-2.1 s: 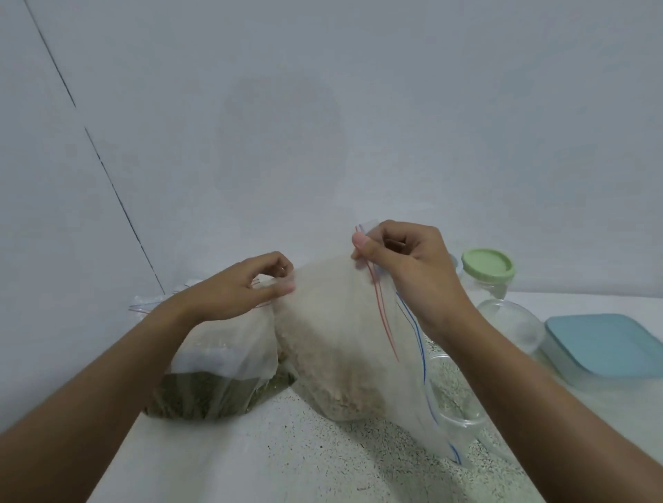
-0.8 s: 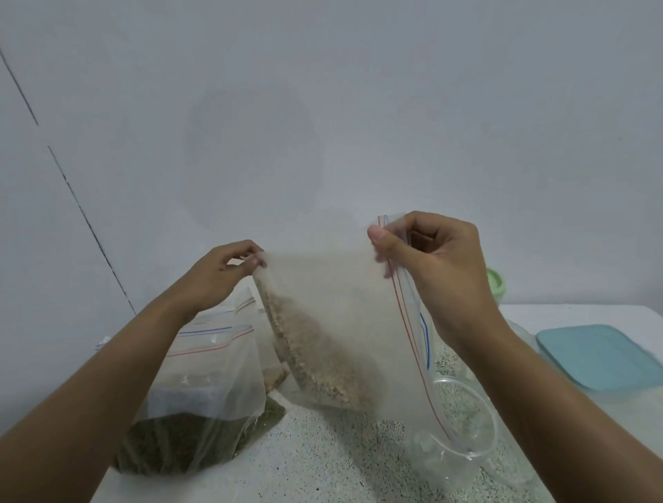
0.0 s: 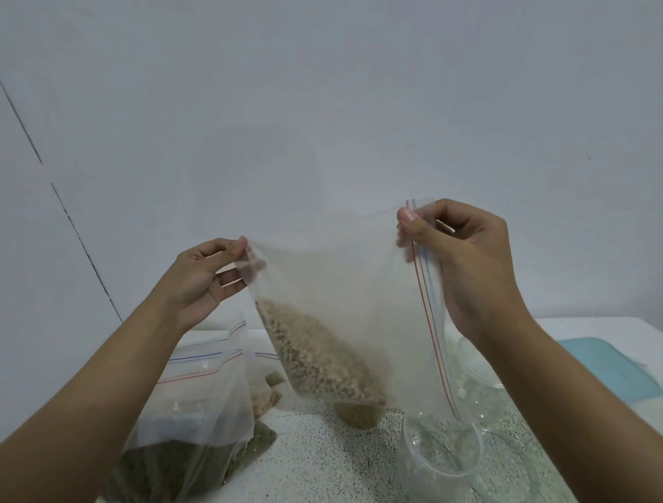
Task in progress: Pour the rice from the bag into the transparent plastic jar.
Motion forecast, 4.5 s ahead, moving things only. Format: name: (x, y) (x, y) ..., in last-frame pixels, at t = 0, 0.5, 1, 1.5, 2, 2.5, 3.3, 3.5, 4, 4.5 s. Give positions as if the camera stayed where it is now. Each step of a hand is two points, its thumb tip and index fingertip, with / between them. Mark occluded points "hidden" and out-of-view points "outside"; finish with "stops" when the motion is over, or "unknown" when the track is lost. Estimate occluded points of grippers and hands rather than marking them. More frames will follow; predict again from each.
clear zip bag with red and blue seal: (344, 316) (361, 325) (370, 322) (381, 311) (382, 330) (392, 351) (390, 345) (394, 344) (405, 346) (401, 341)
left hand: (245, 243)/(247, 250) (260, 243)/(255, 255) (267, 228)/(270, 238) (272, 203)/(280, 214) (270, 213)/(282, 231) (264, 219)/(279, 236) (284, 214)/(296, 235) (290, 210)/(304, 231) (294, 206)/(306, 222) (294, 206)/(304, 219)
right hand: (404, 212)/(408, 235) (427, 223)/(429, 244) (450, 231)/(455, 252) (474, 230)/(495, 253) (486, 251)/(509, 273) (498, 267)/(516, 284) (497, 267)/(512, 278) (503, 267)/(515, 278) (513, 271)/(519, 278) (501, 270)/(513, 277)

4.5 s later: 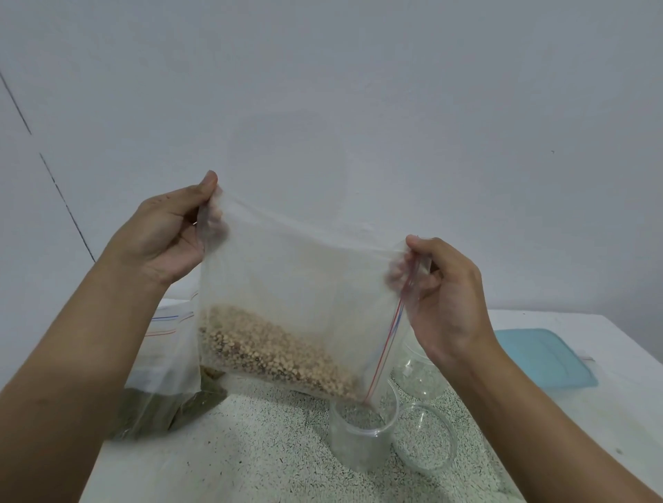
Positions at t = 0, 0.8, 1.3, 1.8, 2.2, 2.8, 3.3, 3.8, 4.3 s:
left hand: (218, 177)/(219, 188) (224, 168)/(220, 184) (225, 164)/(223, 179) (230, 164)/(228, 174) (230, 164)/(228, 175) (231, 163)/(228, 177) (226, 161)/(225, 176) (225, 157)/(224, 169) (225, 155)/(222, 167)
right hand: (398, 245)/(408, 252) (406, 245)/(413, 252) (407, 242)/(416, 249) (411, 241)/(421, 249) (411, 241)/(425, 251) (410, 242)/(423, 250) stops

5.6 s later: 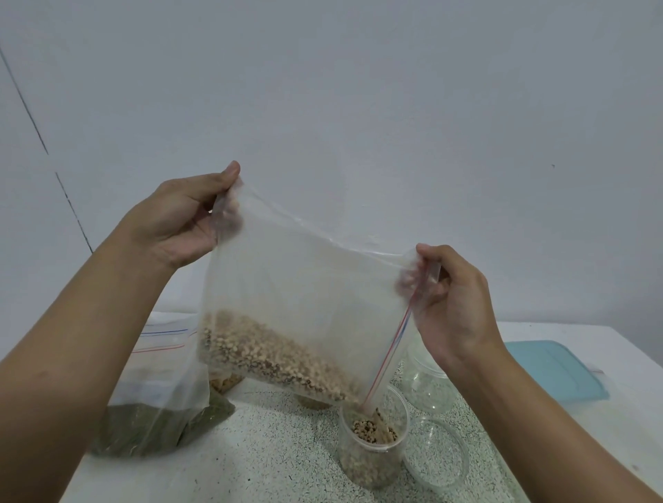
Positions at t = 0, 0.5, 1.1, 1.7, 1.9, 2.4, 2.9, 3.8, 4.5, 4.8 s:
left hand: (240, 167)/(236, 178) (239, 167)/(234, 178) (242, 164)/(238, 178) (244, 161)/(242, 176) (244, 162)/(242, 175) (246, 165)/(245, 175) (247, 163)/(244, 174) stops

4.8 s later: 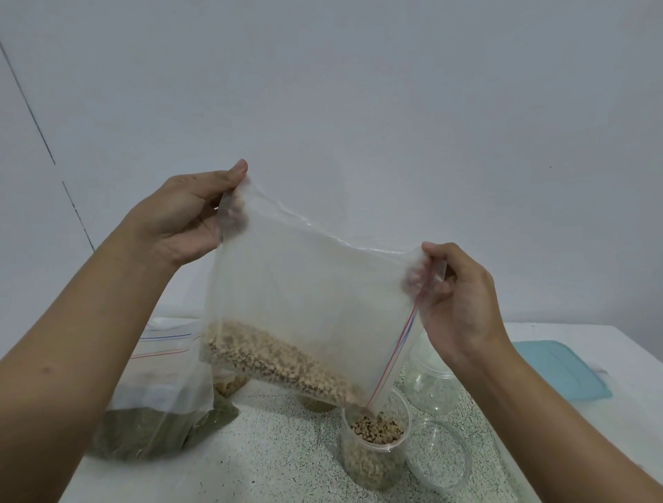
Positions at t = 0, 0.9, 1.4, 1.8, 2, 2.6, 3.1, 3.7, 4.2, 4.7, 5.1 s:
left hand: (247, 167)/(245, 177) (247, 164)/(248, 178) (248, 164)/(249, 174) (249, 162)/(250, 174) (251, 161)/(251, 174) (254, 157)/(253, 170) (256, 159)/(255, 173) (259, 159)/(258, 171) stops

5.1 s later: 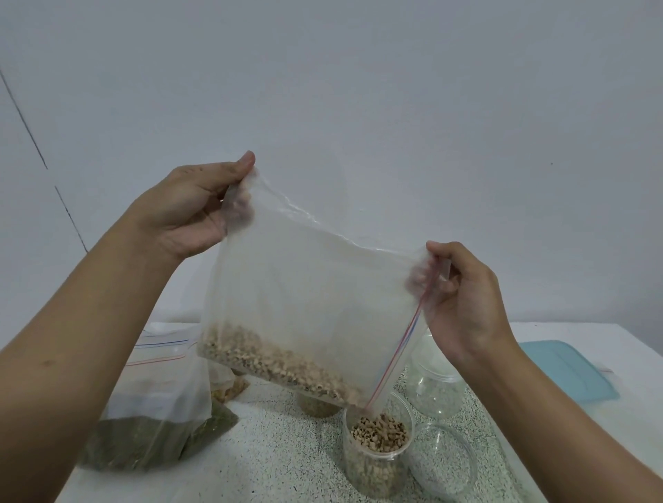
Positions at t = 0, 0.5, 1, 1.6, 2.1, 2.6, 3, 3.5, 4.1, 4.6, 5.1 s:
left hand: (256, 158)/(256, 173) (259, 159)/(258, 175) (263, 150)/(261, 166) (269, 150)/(272, 170) (268, 153)/(269, 170) (275, 154)/(275, 175) (279, 156)/(277, 176) (284, 159)/(281, 179) (291, 152)/(287, 172) (298, 156)/(294, 175) (295, 153)/(289, 178)
right hand: (422, 248)/(437, 258) (425, 249)/(435, 257) (429, 247)/(438, 255) (437, 245)/(442, 265) (436, 247)/(440, 270) (437, 248)/(438, 271) (435, 248)/(441, 275) (430, 249)/(440, 274) (429, 250)/(443, 275) (435, 250)/(451, 277) (428, 244)/(448, 278)

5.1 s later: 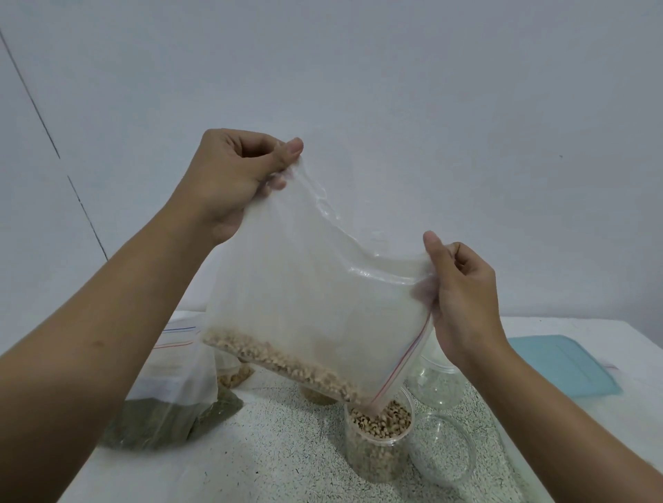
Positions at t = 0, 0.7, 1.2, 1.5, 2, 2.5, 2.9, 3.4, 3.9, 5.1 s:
clear zip bag with red and blue seal: (318, 294) (320, 294) (314, 296) (322, 302) (322, 290) (328, 270) (329, 278) (339, 271) (342, 280) (347, 285)
left hand: (301, 141)/(295, 166) (316, 142)/(308, 168) (317, 140)/(294, 162) (317, 152)/(290, 168) (331, 126)/(312, 152) (358, 117)/(335, 139) (369, 120)/(347, 142) (386, 112)/(362, 133) (396, 107)/(369, 129) (398, 120)/(371, 141)
right hand: (431, 234)/(450, 268) (434, 243)/(445, 274) (435, 246)/(450, 278) (436, 251)/(455, 283) (449, 234)/(467, 273) (453, 225)/(467, 258) (460, 234)/(472, 267) (468, 232)/(481, 266) (478, 232)/(486, 267) (484, 232)/(491, 269)

